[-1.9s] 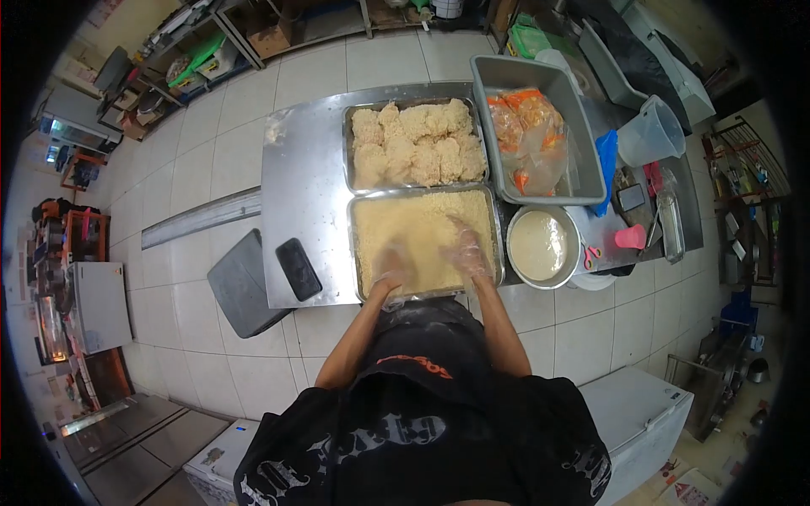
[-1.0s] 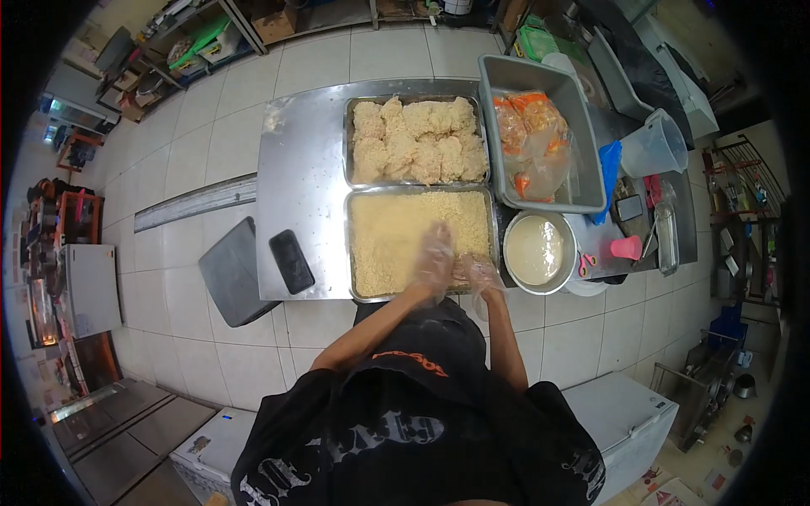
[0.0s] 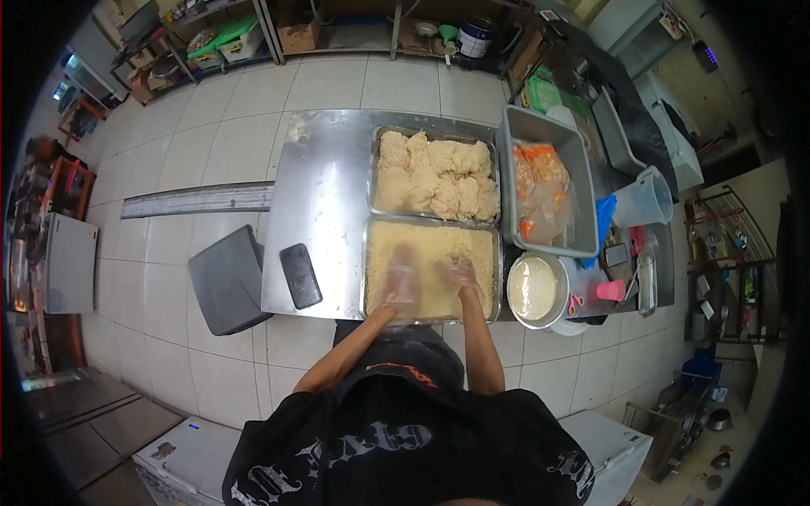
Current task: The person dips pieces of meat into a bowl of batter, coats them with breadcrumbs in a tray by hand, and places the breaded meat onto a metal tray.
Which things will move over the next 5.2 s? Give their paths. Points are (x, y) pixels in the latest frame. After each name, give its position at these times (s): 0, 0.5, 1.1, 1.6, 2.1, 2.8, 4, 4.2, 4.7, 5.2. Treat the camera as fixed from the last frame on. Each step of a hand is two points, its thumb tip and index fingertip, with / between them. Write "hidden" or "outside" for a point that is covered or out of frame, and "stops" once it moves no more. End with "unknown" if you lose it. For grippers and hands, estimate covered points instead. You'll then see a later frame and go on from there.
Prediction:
breaded piece of meat: (453, 262) (469, 206) (482, 201) stops
clear plastic bag with orange print: (543, 213) (543, 213) (543, 213) (536, 209) (526, 207) (567, 208) (538, 216) (538, 214) (544, 218) (540, 214)
left hand: (410, 278)/(409, 252) (375, 275)/(374, 250) (381, 279)/(378, 250) (465, 278)/(464, 250) (516, 271)/(531, 238) (546, 219)/(544, 207) (530, 270)/(526, 256) (526, 270)/(520, 257) (540, 278)/(535, 265) (557, 255)/(559, 236)
right hand: (440, 264)/(447, 259) (457, 217)/(459, 214) (518, 212)/(519, 209) (529, 221)/(531, 220) (516, 219)/(518, 214) (570, 225)/(563, 217) (528, 219)/(531, 214) (528, 217)/(532, 209) (545, 221)/(549, 214) (551, 220)/(550, 211)

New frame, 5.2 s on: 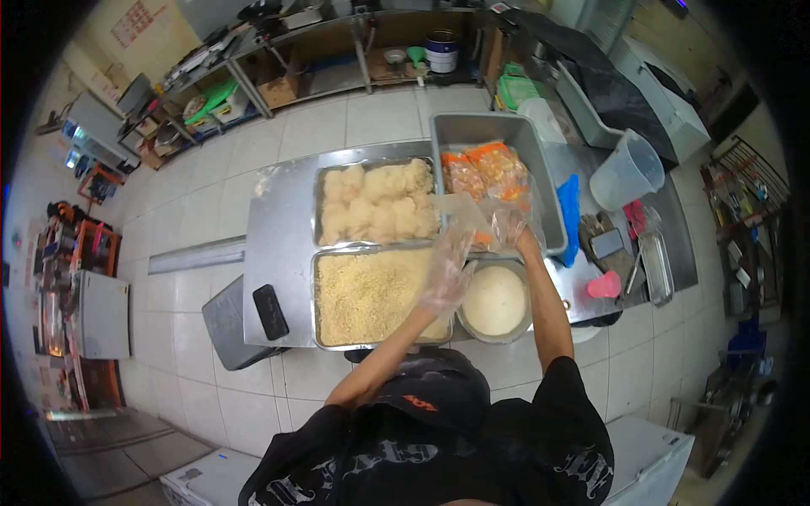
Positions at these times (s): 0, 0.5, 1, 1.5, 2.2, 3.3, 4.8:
clear plastic bag with orange print: (483, 218) (523, 201) (509, 220) (488, 191) stops
piece of marinated meat: hidden (545, 219) (532, 202) (544, 234) (485, 285) (506, 299) (410, 328)
left hand: (475, 261)/(472, 239) (516, 232)/(506, 203) (508, 232)/(507, 217) (491, 227)/(493, 221) (482, 286)/(482, 277) (446, 303)/(447, 292) (362, 312)/(368, 310)
right hand: (497, 222)/(499, 212) (527, 209)/(521, 199) (525, 203)/(518, 194) (553, 229)/(544, 217) (503, 282)/(502, 272) (506, 300)/(509, 299) (413, 321)/(404, 319)

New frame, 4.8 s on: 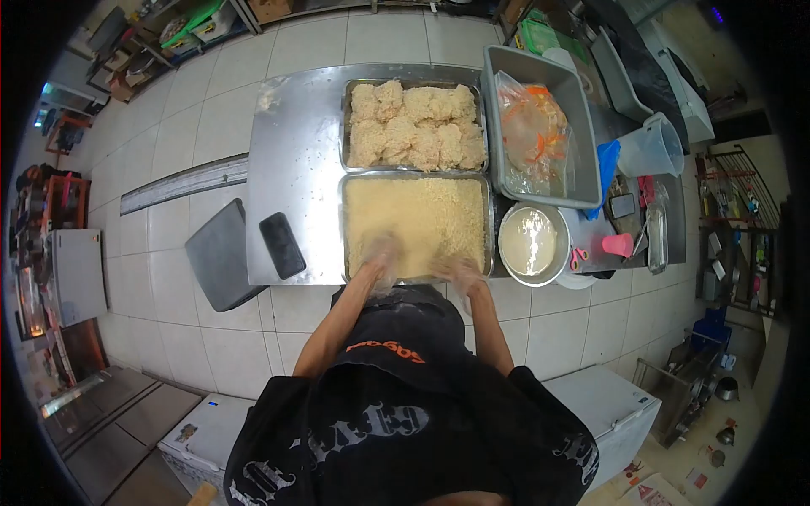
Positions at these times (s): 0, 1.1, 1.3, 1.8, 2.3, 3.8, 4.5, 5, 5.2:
piece of marinated meat: (444, 263) (439, 230) (448, 253) (470, 239) (453, 216) (437, 233) (447, 259) (474, 238) (468, 225)
left hand: (391, 244)/(395, 242) (377, 223)/(379, 219) (377, 236)/(380, 238) (404, 238)/(399, 217) (401, 246)/(399, 228) (393, 246)/(386, 224) (398, 246)/(394, 221) (435, 241)/(433, 210) (430, 243)/(431, 210)
right hand: (448, 257)/(437, 253) (445, 227)/(448, 212) (445, 260)/(444, 252) (451, 243)/(456, 238) (445, 225)/(454, 205) (431, 232)/(441, 209) (453, 260)/(445, 253) (462, 236)/(467, 235) (462, 224)/(463, 225)

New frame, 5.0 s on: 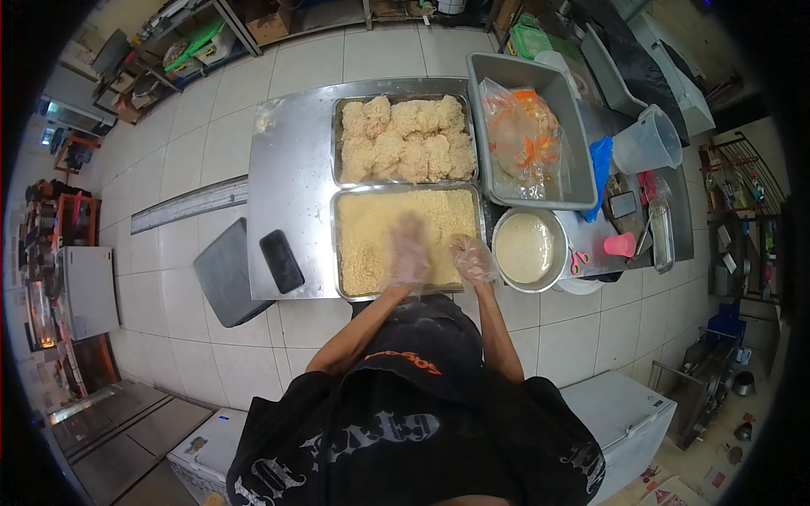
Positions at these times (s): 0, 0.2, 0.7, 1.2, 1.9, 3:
piece of marinated meat: (461, 245) (457, 234) (418, 237) (413, 232) (377, 136) (415, 133)
left hand: (426, 252)/(421, 221) (421, 253)/(420, 221) (385, 263)/(380, 229) (351, 272)/(347, 238) (347, 295)/(352, 261) (388, 243)/(401, 228)
right hand: (453, 245)/(458, 244) (453, 233)/(455, 234) (413, 241)/(424, 231) (416, 236)/(428, 224) (376, 140)/(382, 132) (518, 127)/(531, 129)

